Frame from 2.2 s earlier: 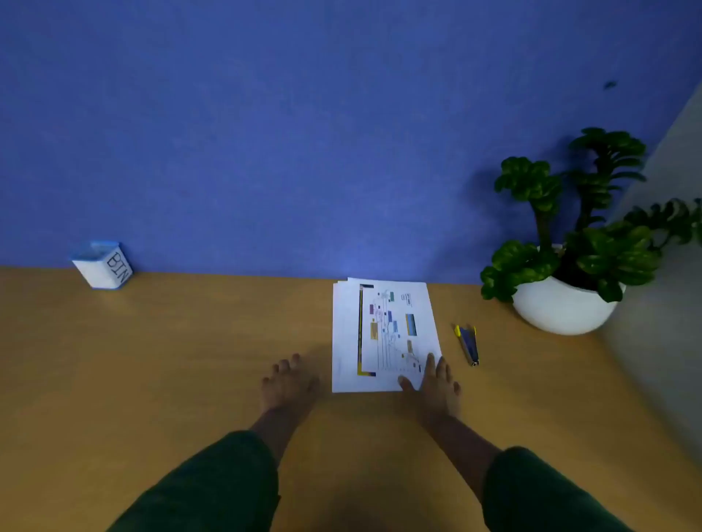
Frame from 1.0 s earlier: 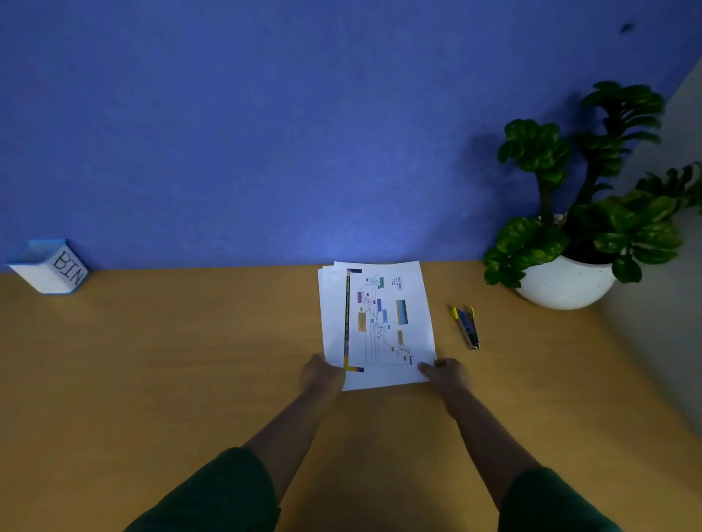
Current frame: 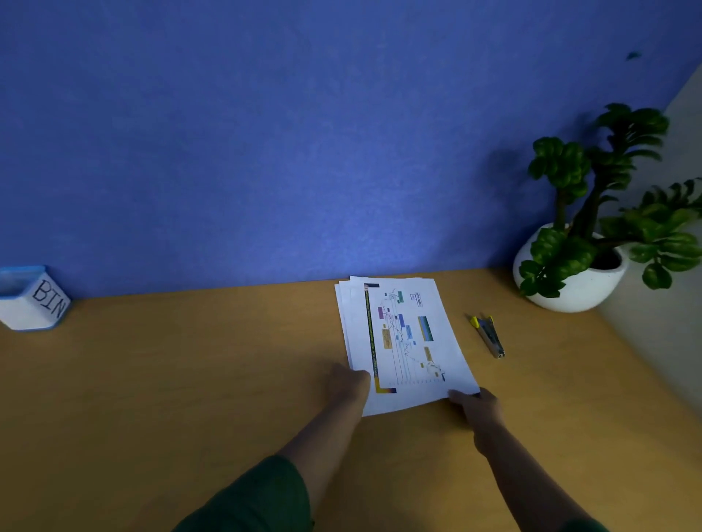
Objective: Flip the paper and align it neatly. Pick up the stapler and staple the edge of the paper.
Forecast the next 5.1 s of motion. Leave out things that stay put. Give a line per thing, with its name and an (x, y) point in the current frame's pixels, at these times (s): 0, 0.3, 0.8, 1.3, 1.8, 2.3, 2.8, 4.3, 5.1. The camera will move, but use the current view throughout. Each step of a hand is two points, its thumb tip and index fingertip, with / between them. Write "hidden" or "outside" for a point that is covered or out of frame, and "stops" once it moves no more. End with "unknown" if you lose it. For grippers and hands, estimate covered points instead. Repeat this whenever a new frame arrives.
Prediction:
stack of printed white paper sheets: (403, 342) (410, 349) (416, 342) (403, 280) (368, 323) (361, 375) (349, 375) (349, 376) (332, 393)
small metal stapler with yellow tip: (488, 336) (488, 336) (488, 336) (488, 336) (488, 336) (488, 336) (488, 336) (475, 339) (439, 431)
left hand: (362, 380)/(349, 371) (366, 386)/(360, 375) (418, 401)/(399, 350) (370, 313)/(366, 305) (317, 352)/(313, 341) (296, 403)/(279, 388) (368, 402)/(350, 359) (412, 421)/(399, 383) (366, 466)/(373, 417)
right hand: (448, 395)/(461, 393) (449, 395)/(452, 397) (437, 385)/(433, 378) (466, 336)/(457, 341) (454, 377)/(454, 376) (444, 417)/(444, 414) (423, 417)/(423, 388) (489, 353)/(481, 356) (435, 401)/(422, 415)

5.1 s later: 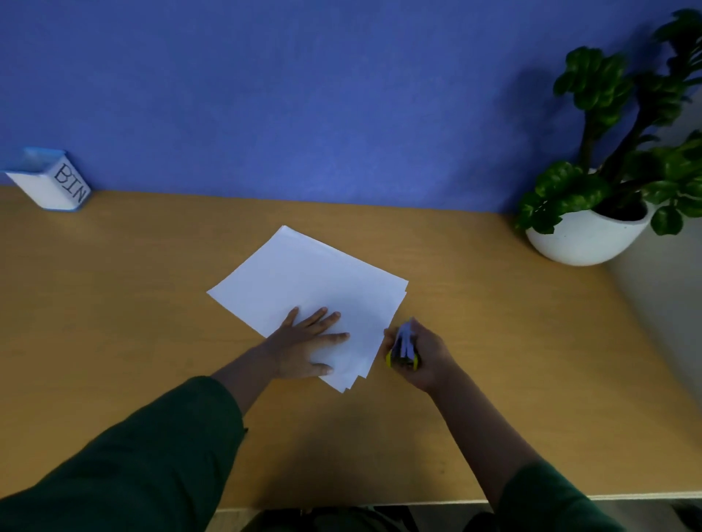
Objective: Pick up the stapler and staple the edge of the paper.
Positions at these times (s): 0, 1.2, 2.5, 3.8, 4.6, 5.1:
small metal stapler with yellow tip: (404, 346) (373, 363) (371, 363) (378, 356) (373, 363) (383, 344)
left hand: (333, 365)/(348, 329) (356, 379)/(347, 324) stops
right hand: (406, 321)/(390, 330) (367, 369)/(366, 359) (367, 366)/(367, 357) (369, 366)/(370, 352) (371, 366)/(368, 357) (372, 353)/(378, 341)

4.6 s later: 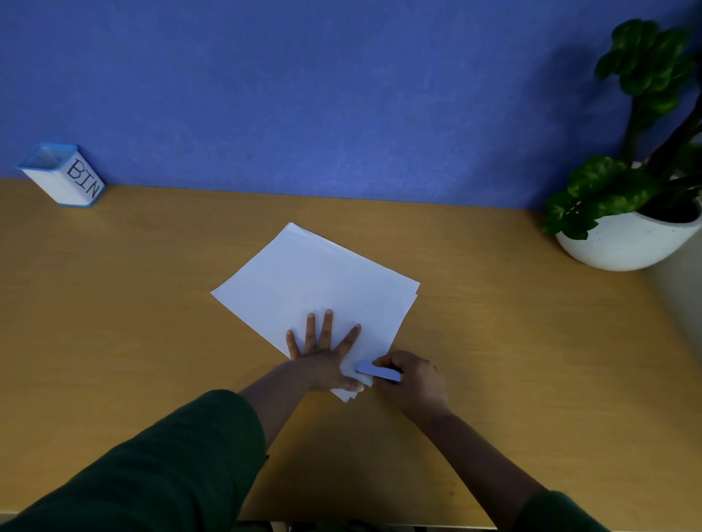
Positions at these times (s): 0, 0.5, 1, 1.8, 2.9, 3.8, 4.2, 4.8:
stack of printed white paper sheets: (316, 301) (316, 301) (316, 301) (316, 301) (317, 300) (336, 330) (362, 313) (377, 302)
small metal stapler with yellow tip: (380, 372) (390, 354) (408, 354) (393, 328) (409, 344) (427, 313) (427, 306) (442, 291)
left hand: (361, 387)/(353, 325) (360, 390)/(354, 325) (359, 397)/(353, 325) (354, 412)/(348, 321) (357, 410)/(345, 323) (349, 303)/(355, 298) (368, 291)/(377, 284) (392, 274)/(399, 269)
right hand: (377, 374)/(375, 365) (379, 362)/(385, 349) (399, 346)/(399, 347) (388, 322)/(382, 338) (404, 330)/(396, 343) (425, 303)/(408, 307) (413, 295)/(410, 312) (424, 294)/(438, 314)

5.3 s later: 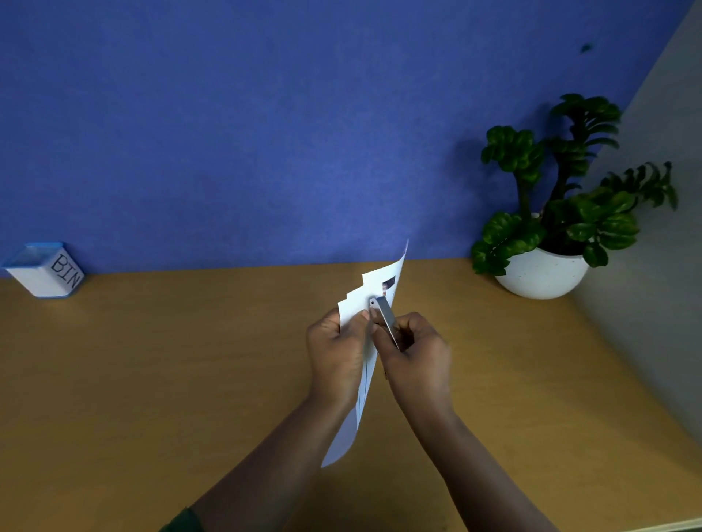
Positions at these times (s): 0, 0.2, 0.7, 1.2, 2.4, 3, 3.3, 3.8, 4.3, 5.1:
stack of printed white paper sheets: (366, 346) (367, 344) (368, 336) (369, 331) (371, 334) (374, 334) (371, 333) (376, 343) stops
small metal stapler with yellow tip: (385, 321) (384, 318) (383, 323) (382, 318) (380, 328) (404, 312) (418, 282) (412, 277) (413, 266) (428, 267)
left hand: (366, 315)/(381, 307) (363, 313)/(379, 307) (369, 309)/(381, 299) (366, 304)/(379, 293) (366, 304)/(379, 295) (369, 299)/(376, 297) (369, 289)/(373, 289) (374, 276)/(374, 271) (380, 273)/(379, 271) (374, 279)/(374, 276)
right hand: (374, 324)/(393, 345) (370, 318)/(385, 340) (371, 321)/(380, 339) (371, 316)/(378, 334) (372, 317)/(363, 325) (390, 316)/(397, 321) (407, 289)/(407, 274) (406, 283)/(408, 277) (403, 284)/(408, 279) (421, 282)/(423, 273)

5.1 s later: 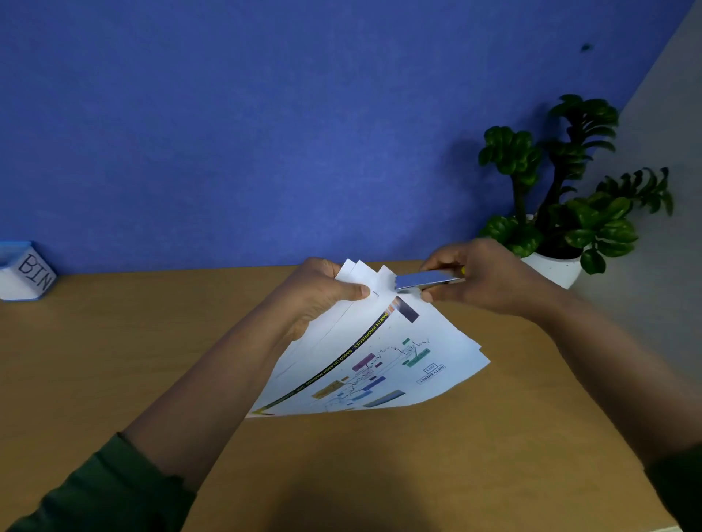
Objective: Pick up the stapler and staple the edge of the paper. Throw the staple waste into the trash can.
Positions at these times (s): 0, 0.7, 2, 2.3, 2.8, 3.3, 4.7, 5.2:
stack of printed white paper sheets: (367, 353) (347, 345) (345, 341) (345, 342) (342, 330) (345, 351) (361, 339) (360, 324)
small metal stapler with yellow tip: (428, 280) (479, 383) (490, 385) stops
tiny metal staple: (375, 293) (350, 292) hidden hidden hidden hidden hidden hidden
left hand: (369, 288)/(369, 285) (344, 291)/(345, 292) (350, 286)/(356, 286) (351, 283)/(346, 294) (355, 286)/(359, 286) (359, 281)/(358, 279) (367, 279)/(363, 264) (356, 261)/(350, 258)
right hand: (418, 292)/(420, 283) (471, 376)/(484, 381) (361, 280)/(368, 283) (366, 282)/(368, 278) (368, 285)/(368, 292) (371, 280)/(370, 292) (376, 262)/(372, 271) (411, 270)/(406, 276)

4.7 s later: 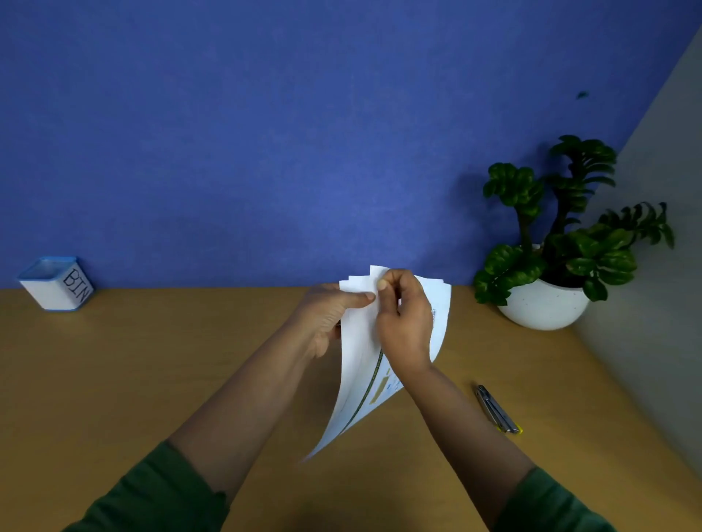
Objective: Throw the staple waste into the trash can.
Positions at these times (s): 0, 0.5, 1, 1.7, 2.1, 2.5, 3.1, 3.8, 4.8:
stack of printed white paper sheets: (370, 356) (369, 342) (387, 300) (374, 361) (375, 400) (367, 382) (367, 382) (367, 382) hidden
left hand: (376, 298)/(373, 284) (367, 281)/(361, 277) (381, 223)/(384, 216) (324, 309)/(324, 319) (317, 383)/(315, 385) (303, 388)/(304, 390) (219, 393)/(222, 387) (13, 374)/(14, 358) (8, 348)/outside
right hand: (385, 282)/(381, 290) (418, 291)/(413, 296) (439, 317)/(438, 323) (418, 339)/(412, 345) (419, 374)/(420, 381) (408, 361)/(409, 367) (305, 330)/(302, 338) (135, 320)/(139, 326) (48, 255)/(58, 261)

